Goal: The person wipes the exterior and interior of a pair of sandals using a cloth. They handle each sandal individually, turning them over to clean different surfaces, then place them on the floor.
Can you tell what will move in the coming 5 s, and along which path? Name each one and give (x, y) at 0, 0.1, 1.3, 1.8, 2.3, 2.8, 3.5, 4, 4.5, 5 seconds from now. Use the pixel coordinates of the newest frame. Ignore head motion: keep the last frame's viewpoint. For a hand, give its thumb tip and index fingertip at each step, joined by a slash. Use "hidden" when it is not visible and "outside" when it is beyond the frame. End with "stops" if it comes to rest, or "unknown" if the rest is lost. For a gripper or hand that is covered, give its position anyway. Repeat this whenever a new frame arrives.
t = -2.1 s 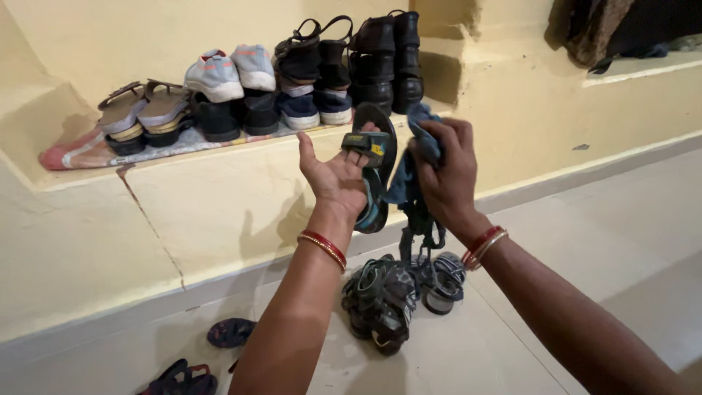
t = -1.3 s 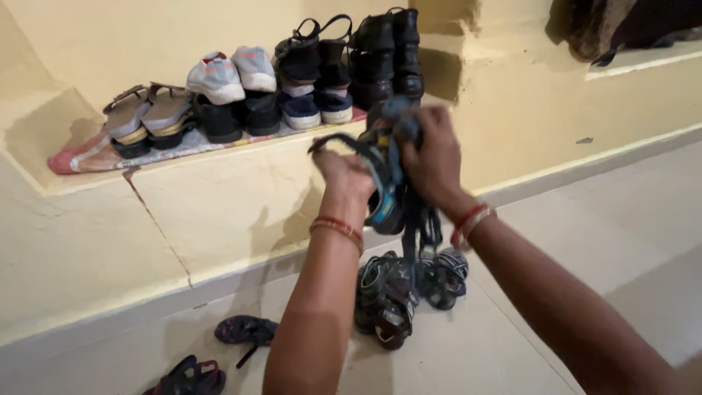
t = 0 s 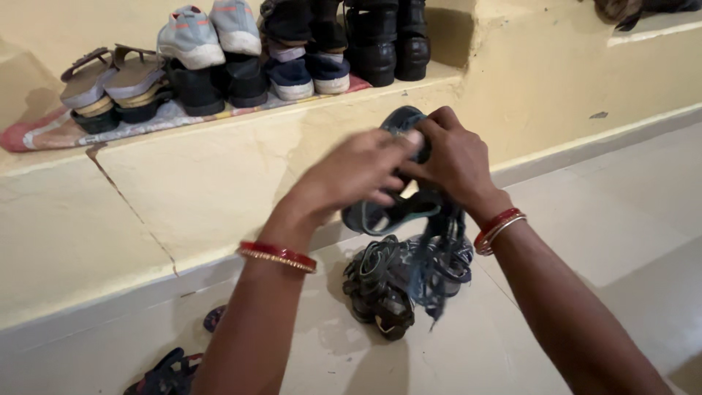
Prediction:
black sandal with teal trim: (386, 192) (385, 177) (350, 189) (348, 196) (353, 192) (365, 205) (373, 212) stops
ragged blue cloth: (441, 225) (443, 219) (357, 188) (361, 201) (377, 215) (358, 145) (376, 161) (363, 141) (403, 186) (378, 174)
left hand: (410, 134)/(384, 138) (388, 116)/(379, 125) (311, 142)/(341, 139) (311, 160)/(342, 158) (336, 143)/(349, 153) (337, 146)/(372, 155) (348, 149)/(376, 161) (340, 152)/(381, 159) (330, 153)/(371, 159) (335, 155)/(362, 160)
right hand: (403, 166)/(416, 129) (405, 172)/(415, 132) (372, 219)/(352, 191) (369, 208)/(355, 180) (383, 215)/(371, 215) (375, 173)/(360, 159) (389, 160)/(375, 152) (363, 159)/(360, 143) (392, 158)/(391, 155) (369, 189)/(361, 171)

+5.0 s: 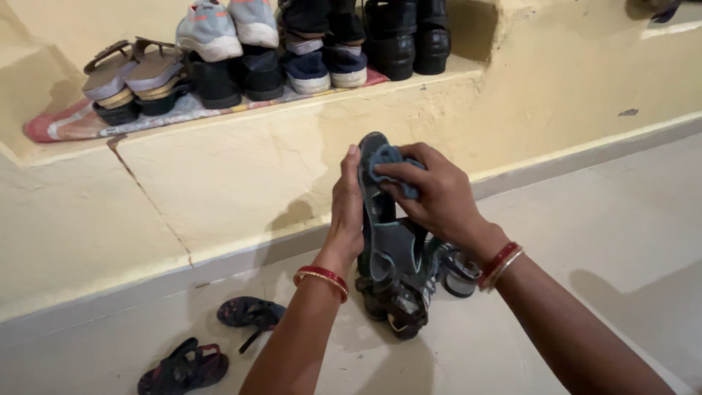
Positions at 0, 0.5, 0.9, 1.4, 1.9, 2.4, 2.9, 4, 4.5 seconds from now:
black sandal with teal trim: (383, 211) (384, 214) (366, 196) (356, 194) (376, 209) (371, 200) (377, 196) (392, 216) (363, 201)
ragged blue cloth: (395, 170) (427, 197) (383, 167) (376, 198) (418, 214) (386, 183) (387, 167) (435, 200) (468, 176)
left hand: (349, 149)/(377, 155) (356, 158)/(379, 162) (347, 156)/(371, 168) (326, 156)/(365, 164) (345, 156)/(381, 156) (356, 156)/(371, 171) (359, 143)/(374, 155) (361, 159)/(386, 154) (314, 158)/(336, 159)
right hand: (385, 186)/(377, 166) (412, 167)/(414, 158) (372, 199)/(365, 164) (371, 231)/(362, 206) (408, 190)/(404, 177) (384, 207)/(374, 185) (376, 185)/(376, 164) (412, 145)/(408, 152) (470, 127)/(459, 130)

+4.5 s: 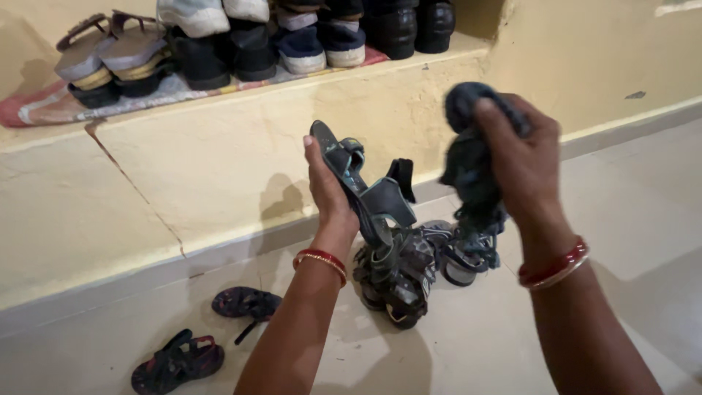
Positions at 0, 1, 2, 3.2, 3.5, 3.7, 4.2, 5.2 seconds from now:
black sandal with teal trim: (360, 187) (353, 179) (349, 172) (362, 202) (347, 195) (343, 196) (353, 200) (410, 229)
ragged blue cloth: (474, 159) (396, 235) (391, 253) (387, 164) (400, 233) (400, 235) (434, 238) (439, 286)
left hand: (306, 141)/(330, 141) (283, 146)/(327, 134) (295, 132)/(351, 134) (318, 146)/(361, 145) (287, 156)/(346, 153) (281, 170)/(333, 159) (298, 181)/(327, 176) (379, 209)/(379, 231)
right hand: (477, 105)/(465, 108) (397, 217)/(400, 202) (390, 232)/(380, 208) (386, 175)/(388, 155) (395, 205)/(395, 199) (394, 216)/(393, 206) (427, 213)/(425, 211) (409, 250)/(420, 247)

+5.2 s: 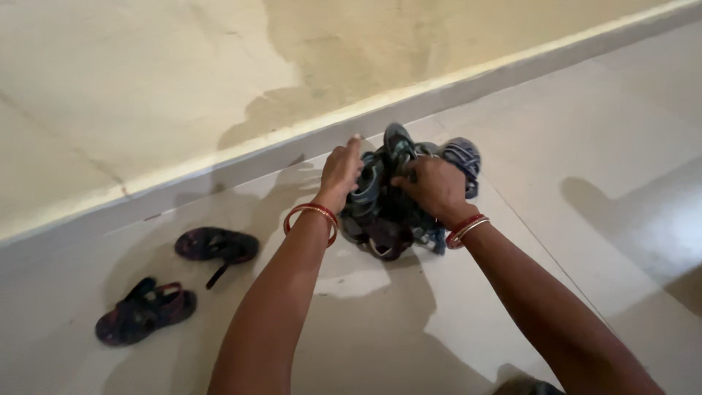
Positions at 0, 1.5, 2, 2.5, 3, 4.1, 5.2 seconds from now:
black sandal with teal trim: (399, 159) hidden (413, 244) stops
ragged blue cloth: (428, 219) (372, 191) (364, 191) (354, 195) (357, 199) (335, 116) (487, 39)
small navy sandal with red marks: (216, 245) (275, 196) (264, 176) (269, 237) (267, 212) (322, 146) outside
left hand: (356, 136)/(358, 162) (242, 172)/(252, 168) (242, 173)/(247, 168) (262, 241)/(258, 237) (260, 222)/(258, 219) (324, 147)/(327, 151) (399, 50)/(414, 10)
right hand: (394, 182)/(405, 178) (355, 161)/(366, 152) (341, 172)/(358, 165) (332, 177)/(346, 160) (330, 176)/(345, 156) (325, 135)/(323, 114) outside

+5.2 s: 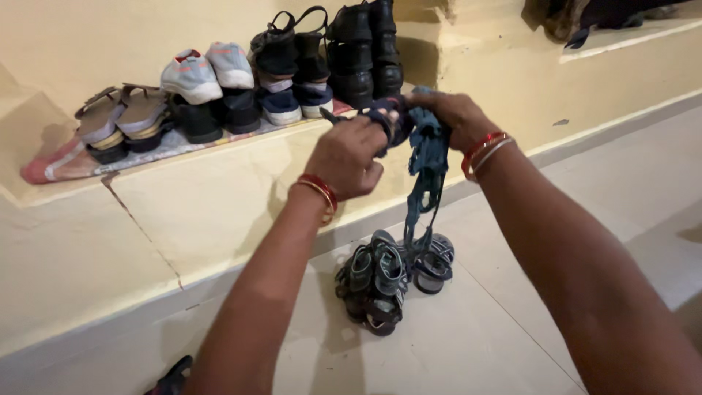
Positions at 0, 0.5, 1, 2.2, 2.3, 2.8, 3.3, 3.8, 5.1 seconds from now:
ragged blue cloth: (428, 154) (422, 132) (400, 144) (375, 118) (340, 131) (394, 136) (377, 155) (326, 128) (387, 168)
small navy sandal with red marks: (384, 123) (378, 124) (359, 144) (340, 149) (343, 157) (323, 141) (350, 156) (352, 130) (324, 128)
left hand: (373, 161)/(379, 144) (345, 113)/(357, 122) (329, 119)/(369, 126) (288, 113)/(352, 124) (295, 112)/(357, 127) (267, 105)/(329, 117) (309, 115)/(353, 142) (278, 110)/(356, 113) (254, 105)/(331, 102)
right hand: (409, 96)/(409, 104) (415, 95)/(419, 91) (387, 114)/(391, 106) (366, 119)/(367, 96) (344, 141)/(340, 116) (386, 119)/(384, 95) (365, 112)/(365, 97) (323, 130)/(322, 112) (354, 127)/(359, 124)

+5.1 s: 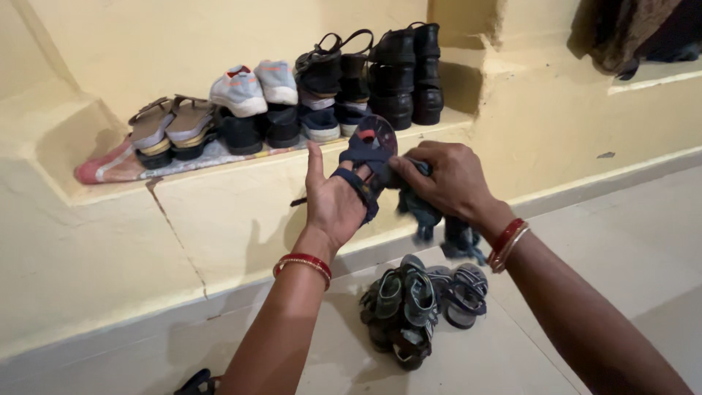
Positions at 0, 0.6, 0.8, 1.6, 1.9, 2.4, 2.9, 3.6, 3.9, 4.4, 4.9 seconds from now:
ragged blue cloth: (426, 206) (391, 242) (381, 244) (382, 318) (372, 214) (357, 212) (385, 181) (403, 164) (404, 187) (415, 200) (424, 211)
small navy sandal with red marks: (367, 165) (360, 166) (353, 168) (289, 168) (310, 176) (336, 167) (362, 199) (365, 195) (373, 196) (370, 183) (380, 203)
left hand: (307, 141)/(375, 141) (322, 144)/(366, 148) (315, 149)/(359, 150) (237, 149)/(291, 143) (260, 155)/(313, 155) (278, 147)/(342, 148) (332, 158)/(379, 170) (350, 168)/(367, 181) (344, 164)/(379, 168) (323, 156)/(383, 166) (336, 159)/(366, 193)
right hand: (396, 166)/(401, 163) (361, 198)/(366, 190) (360, 204)/(363, 200) (342, 305)/(332, 275) (364, 157)/(368, 163) (355, 216)/(354, 191) (376, 165)/(383, 145) (393, 163)/(401, 138) (393, 135)/(400, 128) (397, 157)/(400, 155) (404, 164)/(402, 167)

